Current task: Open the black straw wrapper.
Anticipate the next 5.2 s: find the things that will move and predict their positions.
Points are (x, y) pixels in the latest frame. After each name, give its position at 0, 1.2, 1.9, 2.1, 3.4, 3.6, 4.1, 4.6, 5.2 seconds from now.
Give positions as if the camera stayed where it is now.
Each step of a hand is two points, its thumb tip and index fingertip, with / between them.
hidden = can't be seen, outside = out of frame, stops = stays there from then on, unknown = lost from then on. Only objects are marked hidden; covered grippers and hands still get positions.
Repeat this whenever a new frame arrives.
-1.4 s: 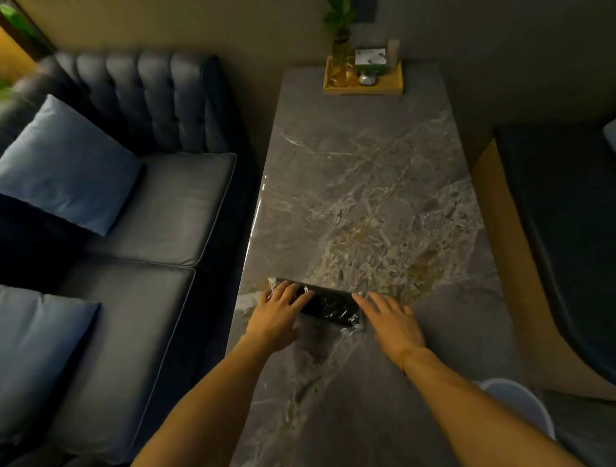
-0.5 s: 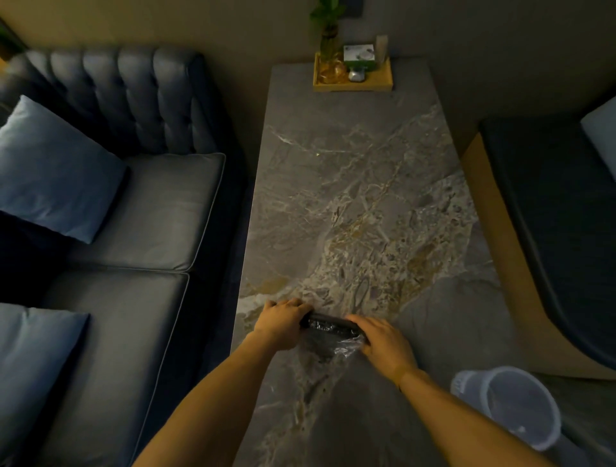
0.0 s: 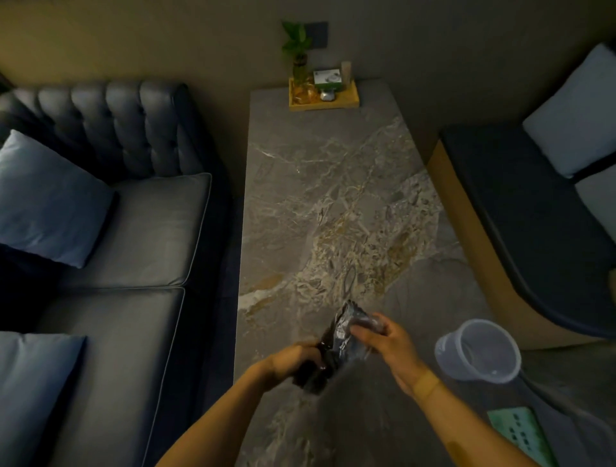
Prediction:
bundle of black straws: (332, 349) (337, 459) (327, 454) (329, 454) (326, 456) (327, 457) (320, 441) (319, 422) (379, 380)
clear plastic straw wrapper: (339, 344) (338, 440) (329, 430) (330, 435) (330, 437) (331, 440) (340, 411) (339, 414) (389, 399)
left hand: (321, 363)/(331, 362) (325, 429)/(326, 395) (324, 372)/(319, 361) (323, 373)/(319, 357) (314, 385)/(317, 382) (319, 387)/(322, 384) (306, 364)/(305, 368) (306, 348)/(309, 356) (361, 338)/(359, 337)
right hand: (351, 333)/(352, 322) (336, 450)/(322, 395) (316, 404)/(314, 391) (313, 402)/(313, 386) (319, 393)/(324, 364) (320, 400)/(325, 357) (365, 371)/(361, 368) (377, 367)/(365, 364) (412, 390)/(411, 386)

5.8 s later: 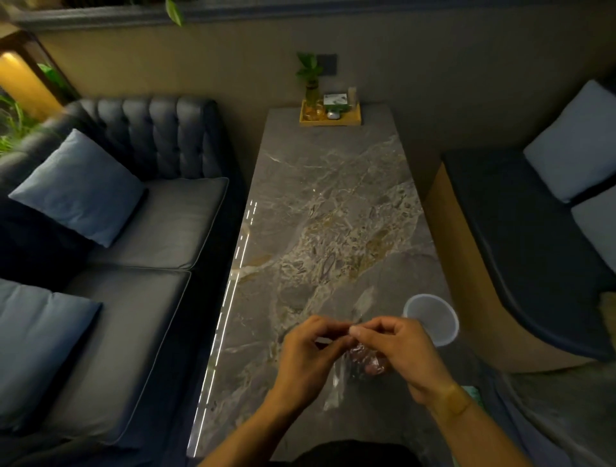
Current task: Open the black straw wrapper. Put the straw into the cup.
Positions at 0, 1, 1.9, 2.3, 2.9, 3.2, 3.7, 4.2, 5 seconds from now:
bundle of black straws: hidden (343, 350) (343, 334) (328, 312) (337, 298) (353, 296) (372, 300) (382, 293) (426, 315)
clear plastic straw wrapper: (352, 364) (342, 366) (334, 322) (336, 302) (372, 293) (390, 294) (397, 296) (406, 277) (435, 255)
left hand: (355, 339)/(355, 328) (324, 316)/(331, 311) (288, 355)/(290, 354) (272, 311)/(272, 304) (303, 269)/(304, 258) (328, 262)/(331, 251) (340, 258)/(346, 246) (380, 230)/(391, 223) (460, 194)/(469, 183)
right hand: (353, 331)/(351, 333) (353, 332)/(360, 324) (361, 282)/(363, 282) (408, 274)/(406, 267) (459, 297)/(454, 291) (472, 308)/(466, 301) (469, 313)/(464, 308) (473, 315)/(470, 310) (474, 317)/(474, 313)

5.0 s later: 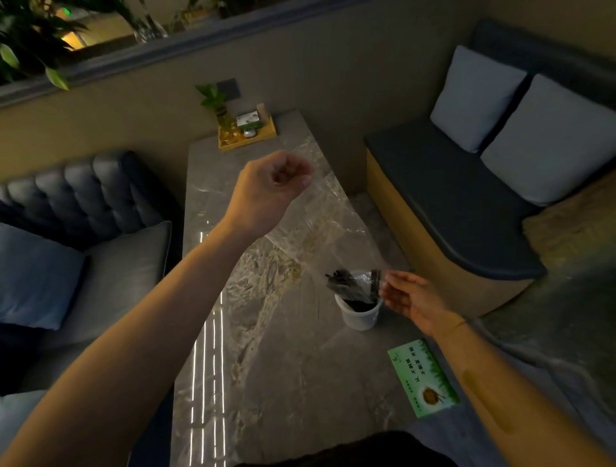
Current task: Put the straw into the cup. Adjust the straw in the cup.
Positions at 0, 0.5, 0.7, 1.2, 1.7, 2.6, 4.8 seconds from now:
bundle of black straws: (353, 291) (354, 290) (354, 290) (354, 290) (354, 290) (354, 290) (371, 287)
clear plastic straw wrapper: (325, 236) (292, 220) (262, 224) (210, 318) (237, 392) (244, 407) (244, 407)
left hand: (308, 180)/(311, 169) (258, 158)/(259, 146) (202, 167)/(199, 155) (136, 320)/(132, 317) (171, 393)/(172, 396) (179, 395)/(174, 386) (384, 278)/(378, 276)
right hand: (386, 278)/(386, 275) (370, 261)/(369, 260) (350, 251)/(352, 250) (273, 278)/(283, 276) (291, 353)/(293, 348) (312, 368)/(319, 362) unknown

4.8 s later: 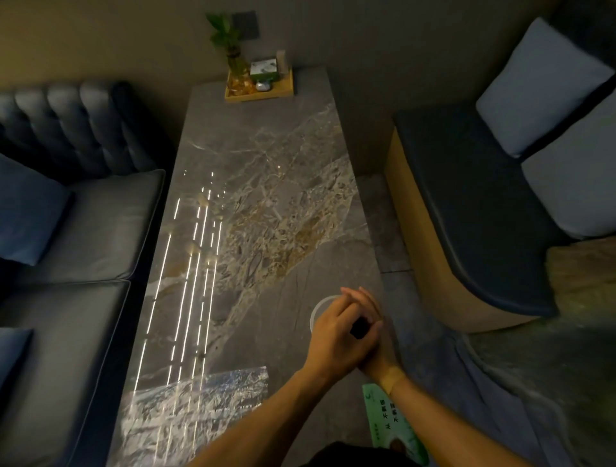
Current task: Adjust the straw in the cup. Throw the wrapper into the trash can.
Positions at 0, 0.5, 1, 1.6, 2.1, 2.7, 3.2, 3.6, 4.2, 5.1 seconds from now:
bundle of black straws: (359, 327) (348, 318) (344, 316) (339, 318) (336, 324) (333, 324) (325, 319) stops
left hand: (377, 321)/(369, 318) (365, 310)/(360, 306) (359, 305)/(360, 298) (350, 308)/(351, 298) (330, 300)/(331, 293) (338, 323)/(323, 283) (298, 380)/(275, 336) (231, 423)/(228, 399) (134, 428)/(140, 394) (130, 399)/(137, 393)

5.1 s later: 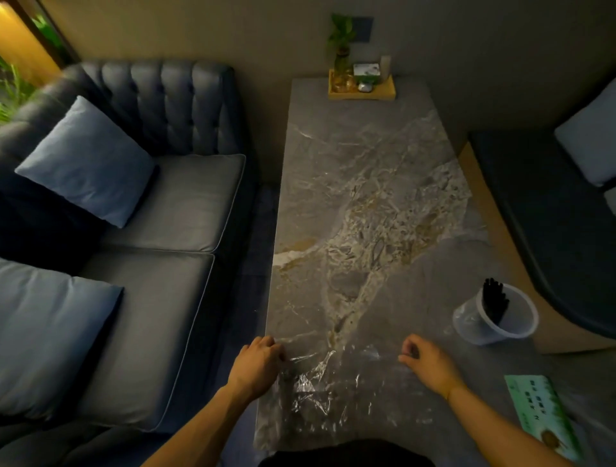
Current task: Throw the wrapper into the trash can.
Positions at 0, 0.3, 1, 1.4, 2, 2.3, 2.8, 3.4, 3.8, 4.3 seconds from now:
clear plastic straw wrapper: (346, 387) (363, 391) outside outside outside outside outside hidden hidden hidden
left hand: (283, 356)/(284, 352) (302, 370)/(308, 356) (529, 449)/(537, 452) outside outside outside outside unknown
right hand: (400, 360)/(408, 360) (419, 364)/(423, 361) outside outside unknown

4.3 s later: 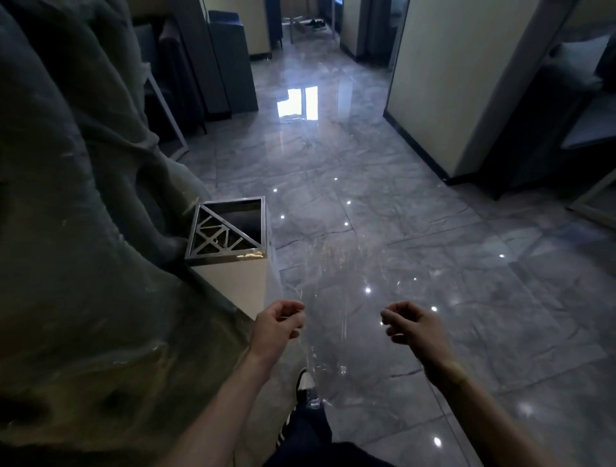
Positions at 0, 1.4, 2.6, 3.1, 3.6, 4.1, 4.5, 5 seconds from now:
clear plastic straw wrapper: (343, 316) (315, 147) (260, 194) (260, 189) (259, 196) (259, 207) stops
left hand: (301, 314)/(303, 308) (290, 156)/(291, 155) (262, 211)/(262, 207) (265, 218)/(264, 213) (268, 203)/(254, 209) (261, 218)/(256, 226) (268, 222)/(255, 232) (267, 222)/(254, 232)
right hand: (383, 313)/(383, 314) (335, 135)/(334, 137) (252, 177)/(256, 178) (252, 166)/(241, 174) (247, 187)/(247, 192) (255, 194)/(250, 203) (256, 196)/(259, 201) (257, 195)/(253, 204)

